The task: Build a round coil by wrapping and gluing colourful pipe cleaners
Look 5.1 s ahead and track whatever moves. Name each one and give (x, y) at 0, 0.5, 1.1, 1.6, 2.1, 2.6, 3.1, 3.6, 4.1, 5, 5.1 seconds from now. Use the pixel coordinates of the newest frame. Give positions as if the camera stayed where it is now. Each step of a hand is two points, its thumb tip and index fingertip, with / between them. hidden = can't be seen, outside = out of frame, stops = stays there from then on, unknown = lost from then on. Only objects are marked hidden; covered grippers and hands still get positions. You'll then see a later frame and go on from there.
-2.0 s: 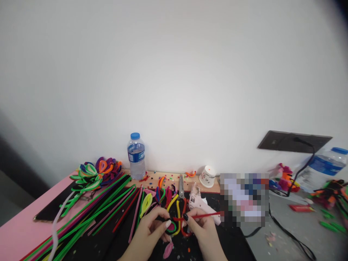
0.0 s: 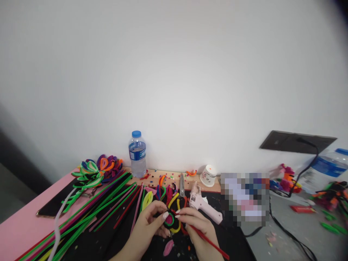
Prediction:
right hand: (185, 220)/(176, 222) (186, 219)/(178, 219) (185, 219)/(179, 218) (185, 219)/(177, 219) (185, 219)/(177, 220) (183, 220)/(178, 215) (184, 224)/(175, 218) (184, 222)/(176, 217) (185, 221)/(177, 219) (181, 225)/(173, 221) (181, 226)/(173, 222)

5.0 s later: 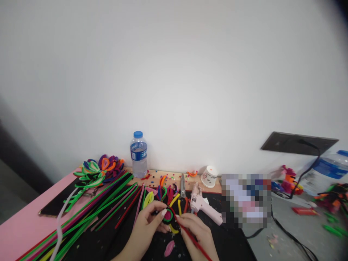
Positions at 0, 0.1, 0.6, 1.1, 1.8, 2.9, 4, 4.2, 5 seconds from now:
right hand: (183, 226)/(175, 222) (182, 227)/(175, 223) (182, 232)/(173, 222) (185, 228)/(176, 220) (182, 230)/(173, 224) (180, 227)/(173, 222) (178, 231)/(172, 222) stops

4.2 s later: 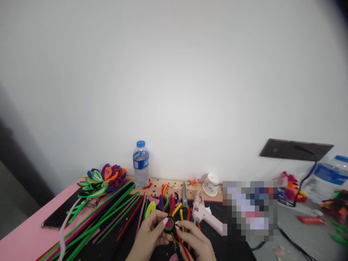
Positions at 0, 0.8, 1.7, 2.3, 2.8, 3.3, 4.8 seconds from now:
left hand: (169, 217)/(167, 217) (169, 218)/(167, 218) (170, 219)/(168, 219) (171, 222)/(167, 220) (171, 223)/(168, 221) (172, 226)/(169, 223) (172, 222)/(170, 221)
right hand: (181, 243)/(174, 231) (181, 243)/(172, 233) (183, 247)/(176, 233) (182, 243)/(174, 235) (184, 245)/(177, 237) (188, 248)/(177, 241) (185, 240)/(177, 238)

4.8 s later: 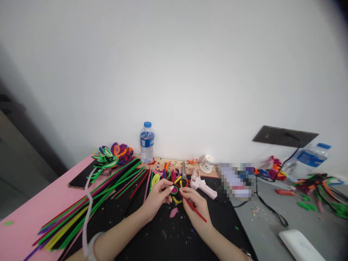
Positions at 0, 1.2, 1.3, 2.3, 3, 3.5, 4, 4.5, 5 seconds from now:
pipe cleaner coil with red tail: (175, 190) (175, 189) (175, 189) (175, 191) (172, 189) (170, 186) (167, 183) (170, 184) (170, 185)
left hand: (174, 187)/(172, 187) (173, 186)/(173, 186) (175, 187)/(173, 185) (178, 191)/(176, 186) (175, 187)/(172, 185) (172, 184)/(170, 181) (168, 181)/(166, 179) (171, 184)/(169, 181) (171, 184)/(169, 181)
right hand: (185, 199)/(178, 196) (185, 199)/(179, 195) (185, 198)/(178, 195) (186, 197)/(180, 193) (196, 188)/(192, 186) (203, 191)/(201, 181) (195, 188)/(194, 190) (190, 192)/(189, 191) (190, 192)/(191, 190)

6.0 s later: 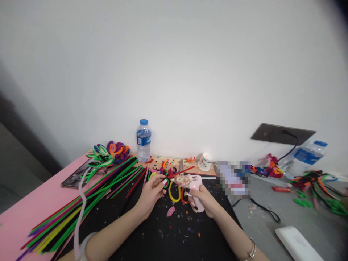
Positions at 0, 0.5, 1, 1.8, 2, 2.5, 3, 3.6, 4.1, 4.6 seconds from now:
right hand: (187, 190)/(187, 188) (188, 192)/(189, 189) (188, 194)/(190, 193) (188, 192)/(187, 187) (188, 192)/(187, 187) (188, 191)/(187, 187) (188, 191)/(187, 187) (188, 195)/(188, 193) (188, 194)/(186, 193) (188, 197)/(190, 201)

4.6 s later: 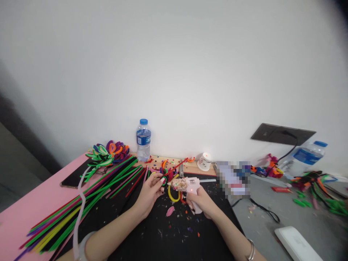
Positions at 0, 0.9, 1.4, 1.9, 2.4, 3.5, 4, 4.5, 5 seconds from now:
right hand: (187, 197)/(189, 201) (187, 195)/(189, 199) (187, 195)/(189, 199) (187, 196)/(190, 201) (187, 196)/(189, 199) (188, 194)/(188, 194) stops

